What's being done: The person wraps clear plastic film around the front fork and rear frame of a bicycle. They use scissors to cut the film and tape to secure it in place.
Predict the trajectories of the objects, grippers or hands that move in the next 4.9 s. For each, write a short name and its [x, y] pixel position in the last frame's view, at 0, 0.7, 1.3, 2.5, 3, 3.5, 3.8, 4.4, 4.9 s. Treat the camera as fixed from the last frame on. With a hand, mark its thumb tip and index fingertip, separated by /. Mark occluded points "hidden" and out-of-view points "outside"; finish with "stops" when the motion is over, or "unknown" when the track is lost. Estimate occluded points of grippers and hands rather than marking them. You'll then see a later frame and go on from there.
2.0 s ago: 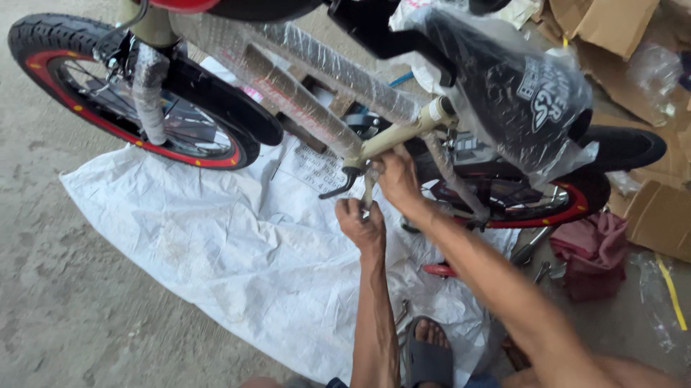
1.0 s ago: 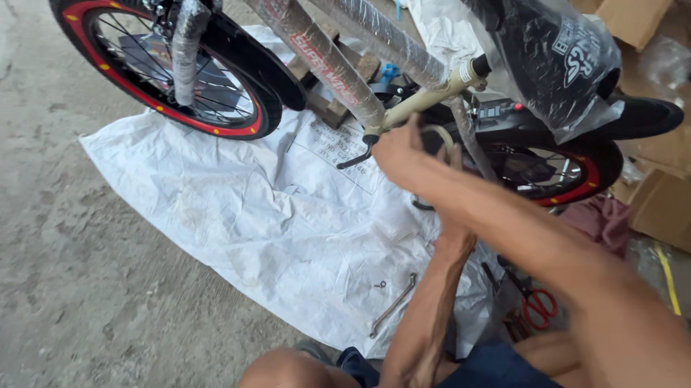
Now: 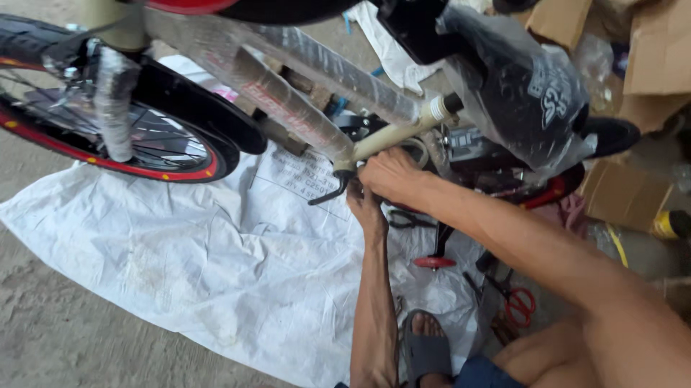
child's bicycle with red-rimmed wheels: [318, 129] [318, 129] [301, 178] [420, 141] [378, 113] [351, 95] [339, 87] [346, 86] [346, 86]
roll of clear tape: [413, 153] [507, 12] hidden [390, 173] [381, 268] [308, 294] stops
strip of clear bubble wrap film: hidden hidden hidden hidden hidden hidden [392, 218] [450, 186] [529, 191]
left hand: [367, 181]/[367, 176] [360, 202]/[333, 209] [482, 257]/[434, 271] [242, 7]/[196, 26] unknown
right hand: [374, 180]/[373, 177] [482, 43]/[475, 24] [287, 210]/[284, 182] [440, 127]/[410, 109] [387, 294]/[351, 280] [374, 254]/[358, 238] [399, 212]/[407, 208] [489, 178]/[479, 189] [547, 185]/[549, 183]

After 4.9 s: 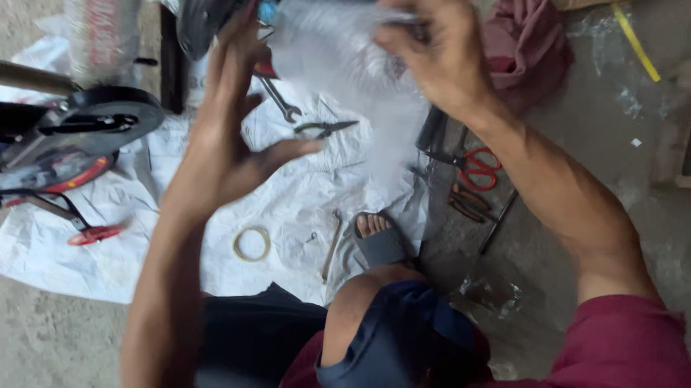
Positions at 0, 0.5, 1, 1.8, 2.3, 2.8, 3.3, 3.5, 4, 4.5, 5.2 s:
strip of clear bubble wrap film: [351, 65] [407, 84] [344, 66] [387, 33] [365, 68] [337, 19] outside outside [335, 54] outside outside
left hand: [312, 150]/[270, 67] [341, 102]/[336, 85] [322, 62]/[314, 38] [292, 41]/[288, 30] [292, 25]/[287, 19] [243, 14]/outside [265, 12]/outside [259, 14]/outside [291, 33]/[258, 15] outside outside
right hand: [390, 35]/[395, 30] [436, 40]/[442, 36] [353, 60]/[349, 54] outside [317, 12]/outside [334, 1]/outside outside outside [321, 8]/outside outside outside

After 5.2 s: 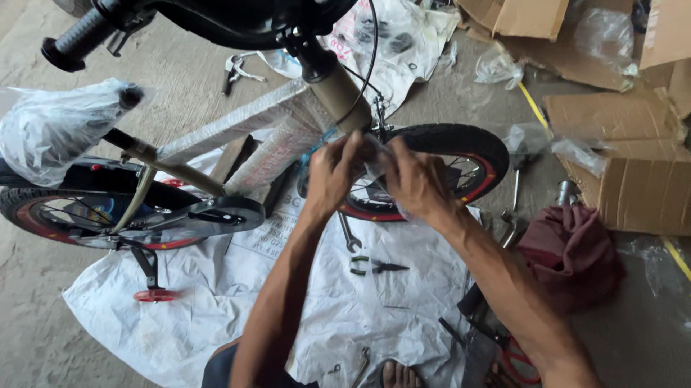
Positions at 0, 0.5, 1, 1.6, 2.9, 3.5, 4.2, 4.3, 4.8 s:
strip of clear bubble wrap film: [376, 160] [387, 158] [398, 170] [391, 174] [367, 171] [375, 191] [370, 182] [374, 183] [382, 174]
left hand: [362, 147]/[364, 152] [348, 184]/[378, 160] [357, 170]/[377, 161] [370, 154]/[372, 150] [350, 172]/[351, 172] [373, 168]/[356, 173] [364, 174]/[344, 179] [367, 172]/[347, 176] [371, 167]/[351, 168]
right hand: [377, 161]/[392, 154] [400, 160]/[412, 155] [404, 158]/[418, 159] [396, 182]/[403, 181] [366, 186]/[387, 180] [393, 183]/[389, 174] [389, 209]/[397, 191] [389, 206]/[398, 180] [406, 177]/[413, 181]

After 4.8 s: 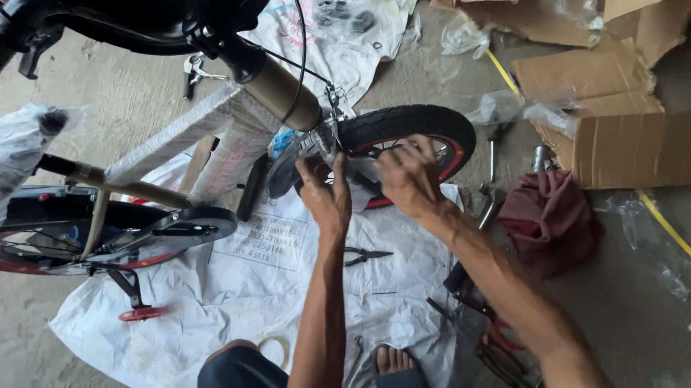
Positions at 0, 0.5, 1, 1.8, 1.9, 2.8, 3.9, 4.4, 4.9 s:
strip of clear bubble wrap film: [351, 162] [349, 169] [350, 223] [329, 166] [331, 166] [375, 183] [346, 211] [349, 187] [342, 181]
left hand: [339, 156]/[320, 159] [354, 172]/[340, 180] [327, 185]/[329, 185] [342, 183]/[338, 175] [346, 180]/[342, 172] [351, 176]/[355, 172] [355, 195]/[332, 169] [332, 196]/[324, 169] [363, 188]/[354, 184]
right hand: [374, 161]/[382, 165] [361, 217]/[357, 210] [371, 304]/[366, 286] [339, 188]/[351, 170] [349, 188]/[356, 165] [418, 220]/[424, 200] [353, 346]/[337, 320] [352, 203]/[358, 171] [359, 191]/[360, 178]

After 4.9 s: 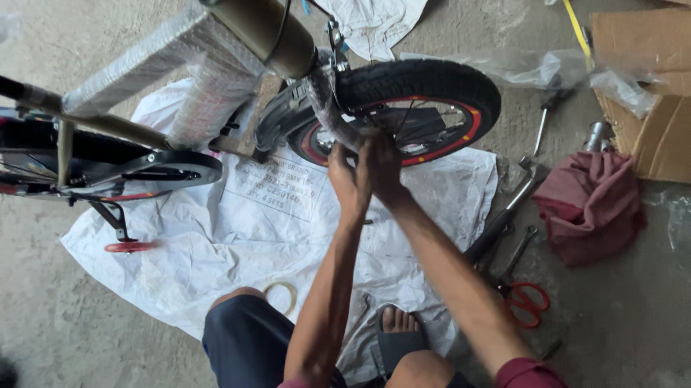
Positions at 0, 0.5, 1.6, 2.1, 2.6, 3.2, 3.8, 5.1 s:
strip of clear bubble wrap film: [345, 135] [354, 136] [413, 152] [363, 138] [351, 152] [357, 144] [359, 146] [352, 139]
red-handled scissors: [520, 300] [520, 300] [520, 300] [520, 300] [520, 300] [519, 288] [402, 195] [434, 221]
left hand: [367, 147]/[358, 140] [364, 144]/[367, 140] [370, 148]/[374, 139] [365, 148]/[370, 136] [348, 155]/[353, 147] [349, 164]/[349, 154] [351, 176]/[343, 176] [353, 164]/[349, 160]
right hand: [363, 148]/[365, 134] [380, 145]/[373, 127] [491, 194]/[515, 151] [410, 159]/[410, 146] [319, 274]/[316, 267] [510, 287]/[526, 273] [393, 205]/[417, 184] [365, 163]/[378, 141]

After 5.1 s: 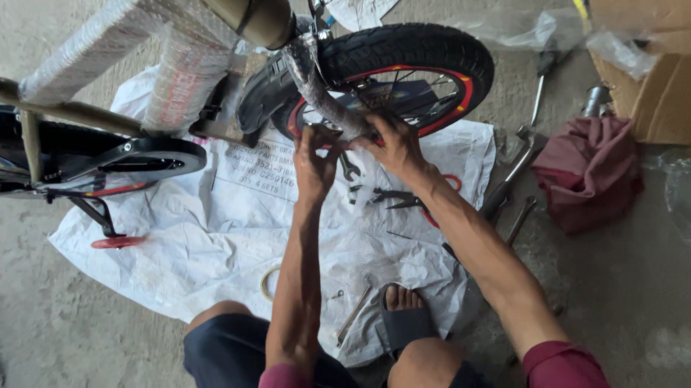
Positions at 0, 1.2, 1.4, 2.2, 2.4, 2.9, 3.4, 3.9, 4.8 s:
roll of clear tape: [270, 283] [270, 283] [270, 283] [375, 191] [385, 178] [341, 157] [337, 157] [336, 136] [348, 127]
strip of clear bubble wrap film: [340, 116] [360, 98] [362, 94] [338, 109] [340, 108] [342, 102] [342, 102] [349, 104] [357, 101]
left hand: [343, 144]/[338, 139] [386, 109]/[351, 95] [386, 106]/[350, 87] [340, 145]/[332, 118] [344, 149]/[333, 125] [349, 147]/[346, 136] [338, 137]/[345, 135] [349, 119]/[348, 119] [365, 138]/[363, 119]
right hand: [355, 142]/[367, 118] [398, 235]/[391, 216] [301, 288]/[284, 288] [387, 184]/[382, 174] [399, 168]/[399, 165] [373, 141]/[372, 138] [373, 143]/[373, 138] [381, 115]/[377, 112] [383, 105]/[379, 110]

